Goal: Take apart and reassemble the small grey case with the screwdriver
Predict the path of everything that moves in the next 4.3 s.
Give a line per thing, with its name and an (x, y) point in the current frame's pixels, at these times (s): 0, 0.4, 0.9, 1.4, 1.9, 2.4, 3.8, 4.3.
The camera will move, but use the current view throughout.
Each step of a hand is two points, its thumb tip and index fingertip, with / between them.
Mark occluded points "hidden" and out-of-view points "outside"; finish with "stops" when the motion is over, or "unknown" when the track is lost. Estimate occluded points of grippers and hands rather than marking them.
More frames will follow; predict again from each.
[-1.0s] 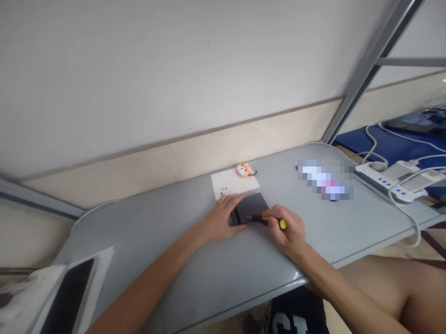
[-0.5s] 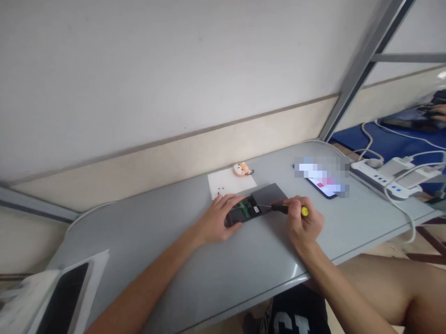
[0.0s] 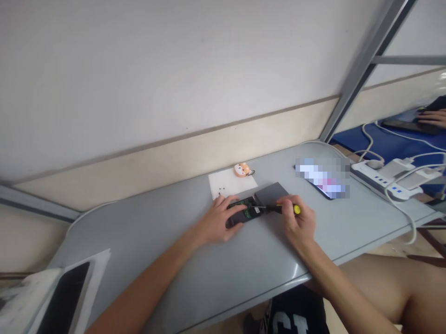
black and yellow screwdriver: (277, 209) (251, 185) (255, 179) stops
right hand: (284, 201)/(278, 208) (246, 176)/(244, 170) (259, 162)/(258, 169) (260, 154)/(255, 165) (254, 156)/(250, 168) (255, 156)/(252, 163) (257, 153)/(253, 165) (256, 154)/(257, 163)

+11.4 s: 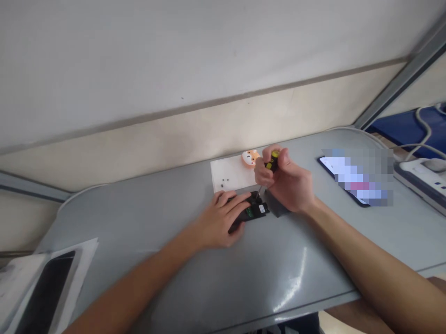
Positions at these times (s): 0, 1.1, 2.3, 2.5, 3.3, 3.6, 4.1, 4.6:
black and yellow screwdriver: (270, 170) (268, 171) (284, 160) (300, 148) (274, 171) (255, 183) stops
left hand: (242, 222)/(252, 206) (241, 215)/(247, 203) (238, 201)/(238, 204) (234, 191)/(234, 194) (226, 196)/(231, 197) (226, 199)/(231, 202) stops
right hand: (278, 148)/(270, 164) (276, 149)/(267, 165) (309, 127)/(293, 148) (333, 113)/(312, 136) (286, 146)/(287, 165) (266, 160)/(267, 175) stops

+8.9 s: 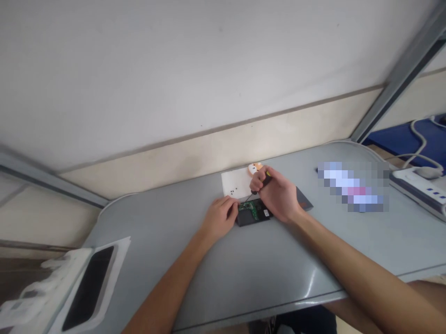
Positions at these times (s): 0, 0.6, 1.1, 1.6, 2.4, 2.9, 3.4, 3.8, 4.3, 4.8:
black and yellow screwdriver: (258, 186) (258, 187) (257, 188) (258, 187) (258, 186) (260, 185) (262, 183) (284, 168) (297, 163) (303, 184)
green circuit board: (256, 210) (256, 210) (256, 210) (256, 210) (256, 210) (256, 210) (256, 210) (256, 210) (256, 210) (265, 205)
left hand: (236, 204)/(241, 207) (235, 205)/(241, 207) (236, 204)/(242, 207) (236, 204)/(241, 207) (235, 204)/(240, 207) (237, 205)/(240, 205) (239, 204)/(239, 206) (249, 187)/(249, 189) (263, 202)/(261, 186) (265, 216)/(263, 194)
right hand: (267, 167)/(269, 179) (267, 167)/(269, 179) (267, 167)/(269, 180) (268, 167)/(269, 180) (268, 167)/(270, 180) (269, 166)/(269, 179) (276, 163)/(276, 175) (299, 149)/(295, 160) (310, 144)/(302, 157) (292, 176)/(289, 184)

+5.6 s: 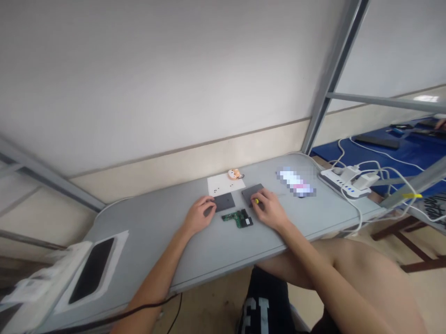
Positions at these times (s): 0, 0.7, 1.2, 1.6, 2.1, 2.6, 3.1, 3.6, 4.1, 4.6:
left hand: (215, 207)/(218, 209) (219, 212)/(222, 206) (221, 213)/(223, 208) (220, 213)/(221, 205) (220, 213)/(219, 205) (220, 213)/(218, 201) stops

